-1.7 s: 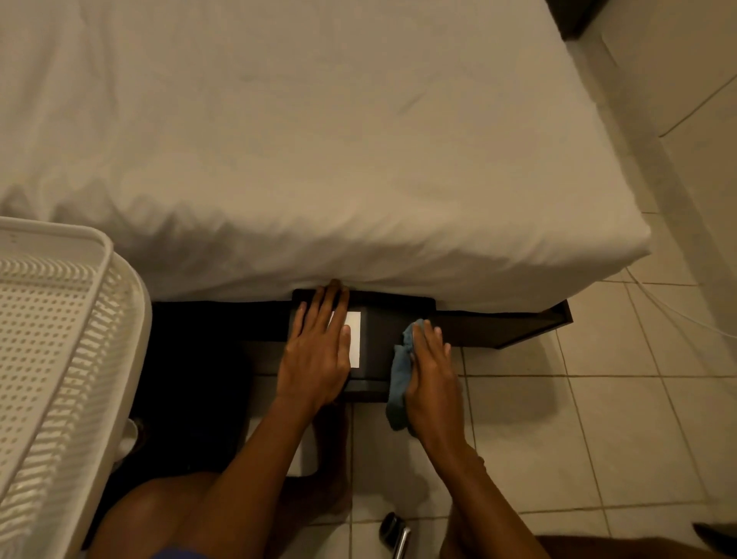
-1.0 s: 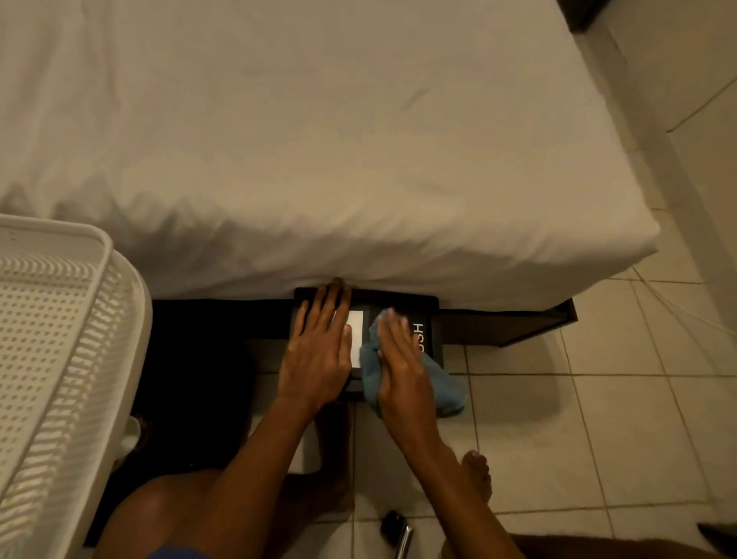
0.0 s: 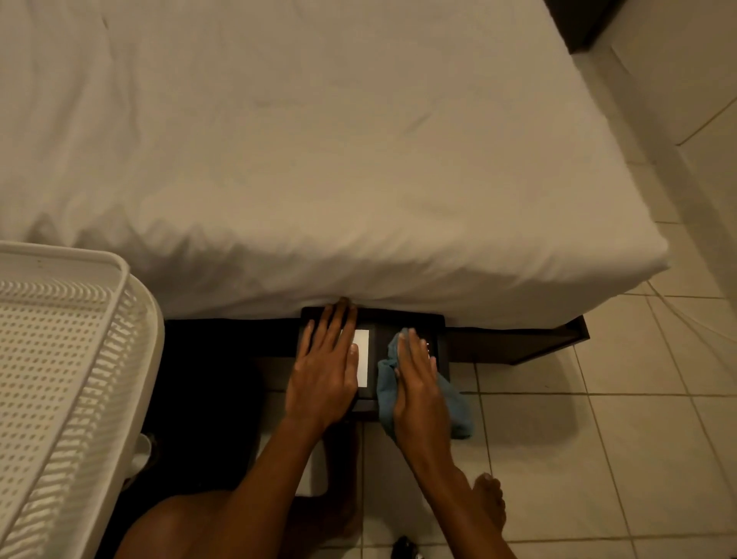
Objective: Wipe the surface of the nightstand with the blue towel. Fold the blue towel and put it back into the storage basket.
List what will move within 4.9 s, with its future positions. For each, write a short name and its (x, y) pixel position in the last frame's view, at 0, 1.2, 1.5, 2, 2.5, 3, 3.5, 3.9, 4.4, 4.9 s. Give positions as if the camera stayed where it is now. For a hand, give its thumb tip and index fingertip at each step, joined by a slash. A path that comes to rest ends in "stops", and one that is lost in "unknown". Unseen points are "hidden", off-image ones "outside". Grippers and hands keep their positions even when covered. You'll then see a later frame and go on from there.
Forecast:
blue towel: (417, 392) (414, 396) (417, 396) (417, 393) (414, 399) (398, 394) (394, 395) (399, 402) (469, 441) outside
left hand: (352, 345)/(348, 306) (370, 354)/(365, 336) (405, 376)/(393, 346) (370, 374)/(368, 373) (361, 378)/(364, 370) (364, 382)/(362, 373) (362, 386)/(364, 379) (376, 387)/(374, 381) (468, 415)/(464, 403) (504, 430)/(596, 446)
right hand: (402, 374)/(403, 334) (417, 342)/(422, 319) (417, 340)/(425, 330) (426, 349)/(415, 318) (415, 352)/(413, 338) (376, 373)/(401, 374) (379, 374)/(392, 372) (411, 368)/(412, 374) (483, 408)/(484, 413) (662, 507)/(668, 480)

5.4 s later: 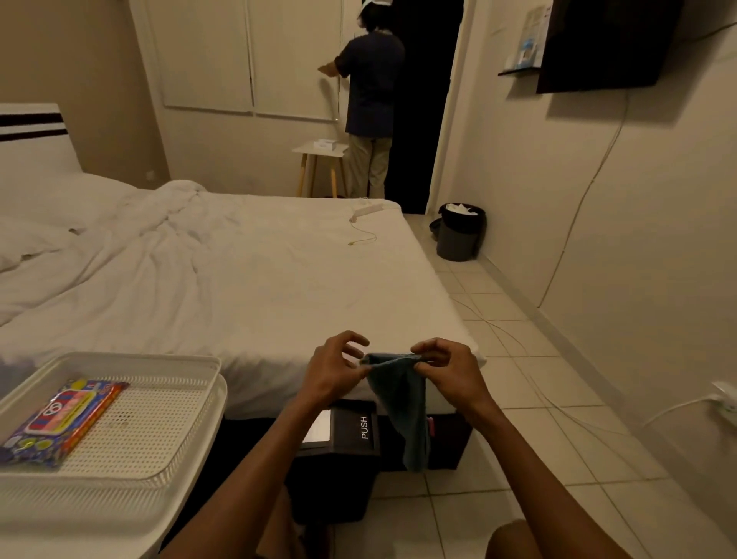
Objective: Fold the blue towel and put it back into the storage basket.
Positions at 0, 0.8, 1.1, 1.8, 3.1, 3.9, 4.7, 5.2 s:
blue towel: (404, 399) (406, 366) (403, 362) (203, 328) (140, 424) (142, 434) (143, 432) (152, 434)
left hand: (372, 370)/(369, 346) (366, 346)/(372, 337) (359, 345)/(363, 339) (163, 291)/(158, 281) (86, 476)/(97, 472) (168, 433)/(158, 433) (173, 439)/(168, 444) (146, 427)/(147, 408)
right hand: (415, 364)/(414, 351) (429, 318)/(424, 306) (427, 314)/(411, 301) (253, 282)/(237, 274) (151, 470)/(146, 469) (179, 389)/(183, 387) (195, 382)/(194, 374) (175, 397)/(175, 385)

